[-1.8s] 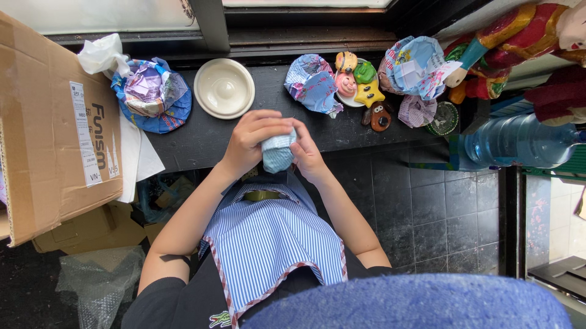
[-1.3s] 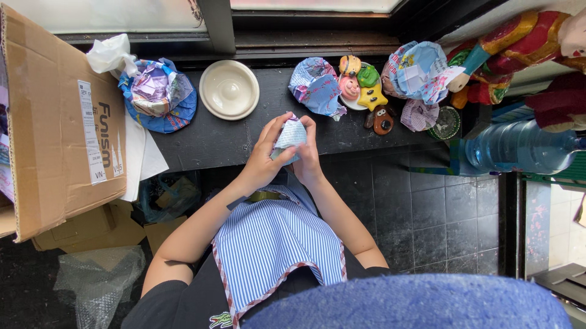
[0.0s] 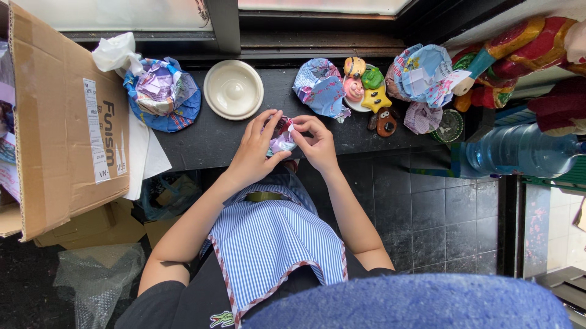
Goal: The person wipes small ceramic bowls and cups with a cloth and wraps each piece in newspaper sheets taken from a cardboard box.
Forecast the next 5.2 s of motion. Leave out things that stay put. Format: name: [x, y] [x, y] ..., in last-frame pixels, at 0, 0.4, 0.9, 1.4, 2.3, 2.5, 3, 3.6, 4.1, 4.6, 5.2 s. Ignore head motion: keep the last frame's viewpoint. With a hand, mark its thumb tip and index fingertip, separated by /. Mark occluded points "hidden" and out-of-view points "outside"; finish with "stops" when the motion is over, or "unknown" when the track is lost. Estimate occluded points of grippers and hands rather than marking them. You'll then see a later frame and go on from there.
small cup wrapped in newspaper: [283, 138] [278, 140] [278, 139] [279, 136] [280, 132] [277, 136] [273, 136] [276, 140] [293, 139] [336, 145] [317, 84]
left hand: [290, 156]/[279, 112] [277, 145]/[275, 116] [283, 159]/[284, 147] [284, 160]/[279, 149] [284, 158]/[276, 152] [274, 162]/[268, 149] [263, 138]/[264, 124] [266, 142]/[268, 117] [290, 144]/[289, 116] [339, 105]/[328, 77] [300, 80]/[306, 64]
right hand: [294, 134]/[296, 133] [291, 132]/[301, 132] [291, 128]/[303, 129] [290, 127]/[303, 129] [290, 136]/[291, 111] [293, 134]/[290, 107] [291, 133]/[284, 108] [286, 137]/[282, 115] [284, 159]/[306, 112] [325, 158]/[354, 124] [312, 109]/[334, 58]

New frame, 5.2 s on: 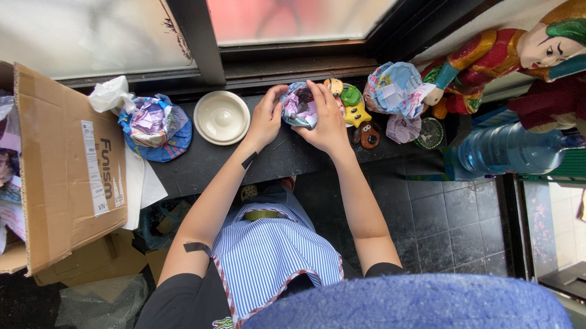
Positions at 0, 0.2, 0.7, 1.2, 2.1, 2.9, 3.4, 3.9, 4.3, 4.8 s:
small cup wrapped in newspaper: [299, 104] [301, 101] [309, 101] [305, 93] [310, 96] stops
cream ceramic dish with brown pattern: [222, 118] [222, 118] [222, 118] [222, 118] [222, 118] [222, 118] [229, 120] [239, 123] [226, 128] [229, 125]
white wiping cloth: [110, 95] [110, 95] [110, 95] [110, 95] [110, 95] [224, 109] [237, 127] [255, 103] [232, 105] [250, 118]
left hand: [282, 103]/[286, 88] [283, 111]/[285, 95] [297, 122]/[281, 88] [223, 180]/[217, 159] [197, 185]/[197, 178] [246, 134]/[198, 112] [250, 141]/[202, 106] [255, 142]/[216, 109] [195, 126]/[228, 109] [195, 120]/[235, 104]
right hand: [295, 129]/[310, 82] [296, 126]/[313, 77] [301, 128]/[329, 82] [293, 121]/[314, 76] [130, 131]/[106, 106] [232, 129]/[220, 111] [242, 144]/[238, 137] [269, 121]/[257, 102] [242, 128]/[227, 98] [253, 141]/[242, 118]

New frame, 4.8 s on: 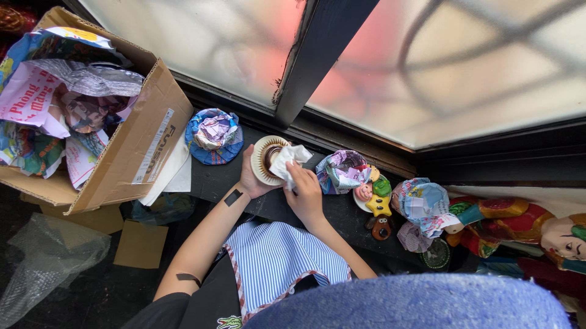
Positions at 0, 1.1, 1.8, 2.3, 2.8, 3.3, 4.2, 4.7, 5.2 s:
cream ceramic dish with brown pattern: [272, 160] [283, 171] [279, 164] [269, 166] [275, 171] [268, 164] [286, 162] [282, 165] [282, 168]
white wiping cloth: [290, 162] [298, 181] [274, 173] [287, 183] [285, 158] [271, 185] [313, 168] [284, 163] [296, 160]
left hand: [249, 144]/[285, 146] [270, 175]/[294, 146] [260, 164]/[293, 148] [239, 149]/[284, 147] [267, 174]/[289, 162] [242, 150]/[280, 148] [279, 170]/[282, 156] [255, 156]/[282, 156] [262, 163]/[284, 157]
right hand: [286, 183]/[290, 162] [292, 185]/[297, 180] [266, 193]/[266, 176] [284, 197]/[280, 185] [269, 185]/[277, 163] [270, 202]/[263, 192] [309, 176]/[312, 162] [269, 190]/[266, 169] [272, 191]/[275, 171]

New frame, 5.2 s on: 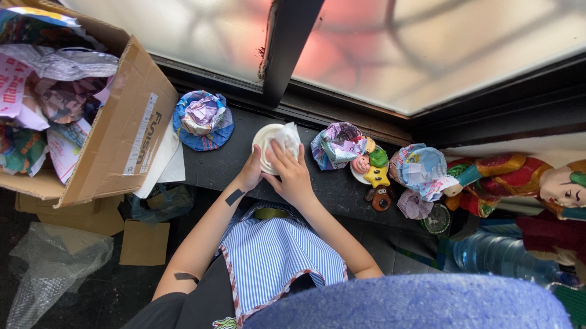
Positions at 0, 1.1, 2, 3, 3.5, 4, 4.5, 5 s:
cream ceramic dish with brown pattern: [274, 149] [262, 156] [205, 175] [205, 175] [205, 175] [205, 175] [248, 157] [276, 146]
white wiping cloth: [287, 139] [269, 164] [168, 84] stops
pink newspaper sheet with red lettering: [38, 75] [38, 75] [38, 75] [73, 115] [161, 65] [246, 87] [259, 133] [243, 145]
yellow and blue newspaper sheet: [32, 23] [32, 23] outside outside [80, 73] [10, 91] stops
left hand: [254, 146]/[276, 139] [265, 156]/[261, 136] outside outside [55, 133]/[78, 127] [52, 147]/[26, 104] [229, 206]/[218, 166] [219, 150]/[232, 132]
right hand: [266, 173]/[268, 153] [284, 168]/[279, 142] [109, 83]/[110, 70] [88, 125]/[49, 110] [143, 51]/[150, 24] [250, 71]/[253, 67] [257, 116]/[260, 109] [281, 156]/[283, 146]

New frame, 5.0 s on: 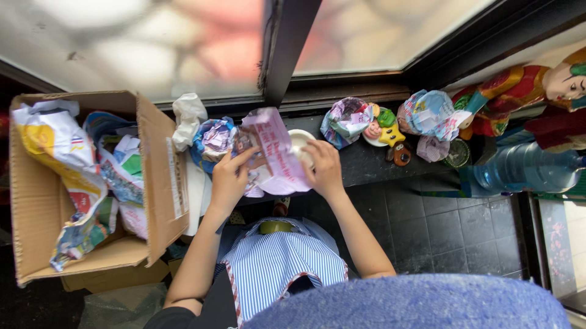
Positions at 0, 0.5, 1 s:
cream ceramic dish with brown pattern: [299, 149] [327, 166] [303, 162]
pink newspaper sheet with red lettering: [268, 154] [271, 144] [303, 145]
left hand: [246, 162]/[256, 144] [277, 173]/[253, 135] [304, 182]/[280, 142]
right hand: [304, 158]/[305, 148] [330, 183]/[336, 175] [312, 182]/[309, 175]

